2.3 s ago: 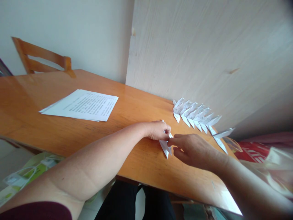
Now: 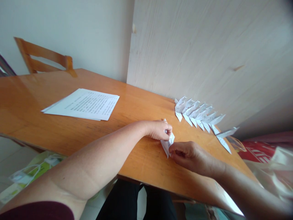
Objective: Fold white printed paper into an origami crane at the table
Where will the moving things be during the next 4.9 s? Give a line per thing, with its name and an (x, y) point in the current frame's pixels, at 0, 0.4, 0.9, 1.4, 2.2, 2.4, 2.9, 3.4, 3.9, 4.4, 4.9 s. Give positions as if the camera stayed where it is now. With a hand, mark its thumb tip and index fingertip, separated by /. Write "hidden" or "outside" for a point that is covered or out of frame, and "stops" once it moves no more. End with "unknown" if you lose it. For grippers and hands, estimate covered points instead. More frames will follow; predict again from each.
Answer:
partly folded white paper crane: (167, 141) (167, 141) (168, 140) (168, 139) (168, 138) (170, 138) (170, 132) stops
left hand: (166, 140)/(168, 138) (164, 140)/(169, 136) (163, 140)/(169, 137) (161, 139)/(170, 136) (163, 138)/(170, 133) (165, 139)/(171, 133) (168, 134)/(167, 132) (167, 133)/(173, 131) (166, 133)/(175, 128) (166, 133)/(174, 134) (170, 137)/(174, 135)
right hand: (175, 156)/(174, 160) (178, 159)/(172, 162) (181, 156)/(170, 147) (175, 163)/(167, 147) (175, 164)/(167, 148) (179, 157)/(171, 144) (176, 138)/(169, 137) (175, 136)/(170, 137) (182, 133)/(176, 131) (178, 137)/(173, 136) (175, 139)/(172, 134)

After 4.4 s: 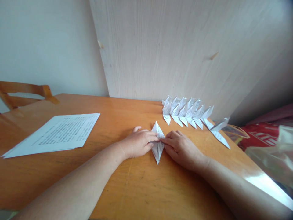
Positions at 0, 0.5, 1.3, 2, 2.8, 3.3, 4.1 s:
left hand: (152, 144)/(162, 143) (157, 149)/(162, 144) (158, 154)/(163, 145) (159, 160)/(162, 144) (158, 162)/(162, 142) (158, 163)/(163, 142) (158, 165)/(162, 142)
right hand: (165, 146)/(161, 146) (162, 150)/(160, 144) (162, 151)/(159, 144) (163, 151)/(159, 143) (162, 152)/(159, 142) (162, 152)/(158, 142) (167, 146)/(161, 141)

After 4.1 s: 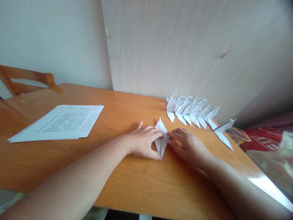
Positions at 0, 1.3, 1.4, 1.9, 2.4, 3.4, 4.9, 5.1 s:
left hand: (161, 160)/(166, 139) (161, 153)/(166, 137) (161, 155)/(166, 137) (161, 156)/(165, 137) (162, 156)/(166, 137) (162, 157)/(165, 137) (163, 153)/(166, 141) (163, 152)/(163, 145)
right hand: (171, 142)/(164, 137) (173, 155)/(161, 144) (173, 156)/(162, 148) (178, 160)/(163, 150) (178, 161)/(162, 151) (177, 167)/(161, 157) (180, 165)/(162, 158) (178, 163)/(164, 161)

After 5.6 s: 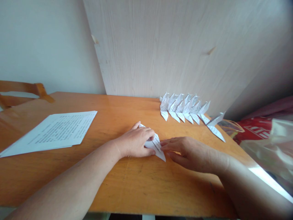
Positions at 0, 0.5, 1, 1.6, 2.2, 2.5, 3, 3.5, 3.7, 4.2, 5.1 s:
left hand: (156, 153)/(154, 143) (162, 148)/(151, 142) (159, 147)/(162, 145) (159, 147)/(163, 147) (159, 147)/(164, 147) (160, 147)/(166, 148) (162, 147)/(167, 149) (163, 149)/(167, 149) (163, 149)/(168, 148) (161, 148)/(167, 149) (166, 141)/(159, 125)
right hand: (170, 154)/(162, 158) (173, 141)/(172, 146) (171, 145)/(171, 147) (173, 148)/(171, 149) (171, 148)/(173, 151) (172, 149)/(172, 152) (173, 149)/(174, 152) (178, 158)/(175, 162) (178, 158)/(174, 160) (183, 159)/(179, 159) (179, 164)/(173, 157)

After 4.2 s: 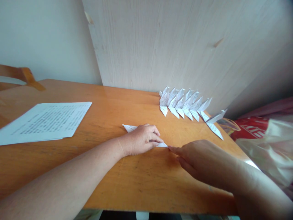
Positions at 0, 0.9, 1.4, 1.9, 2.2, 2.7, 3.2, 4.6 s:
left hand: (159, 144)/(164, 145) (165, 137)/(157, 120) (164, 139)/(153, 118) (154, 130)/(144, 115) (149, 127)/(142, 114) (150, 127)/(143, 117) (150, 127)/(143, 116) (168, 150)/(157, 130)
right hand: (181, 156)/(177, 155) (176, 161)/(171, 153) (177, 160)/(171, 152) (177, 160)/(171, 153) (177, 160)/(172, 153) (178, 141)/(173, 138) (154, 176)/(151, 139) (148, 176)/(151, 139)

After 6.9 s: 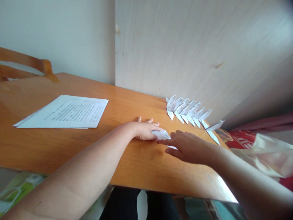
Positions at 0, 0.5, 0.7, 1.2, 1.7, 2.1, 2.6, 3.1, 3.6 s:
left hand: (159, 139)/(164, 132) (158, 140)/(165, 132) (158, 139)/(165, 131) (157, 139)/(165, 132) (154, 135)/(167, 135) (154, 136)/(167, 135) (156, 135)/(166, 138) (156, 136)/(167, 137) (155, 136)/(166, 134)
right hand: (168, 150)/(159, 143) (179, 157)/(169, 150) (183, 161)/(172, 151) (180, 139)/(176, 140) (170, 141)/(166, 139) (171, 141)/(167, 137) (188, 154)/(173, 144) (182, 156)/(174, 146) (177, 164)/(169, 152)

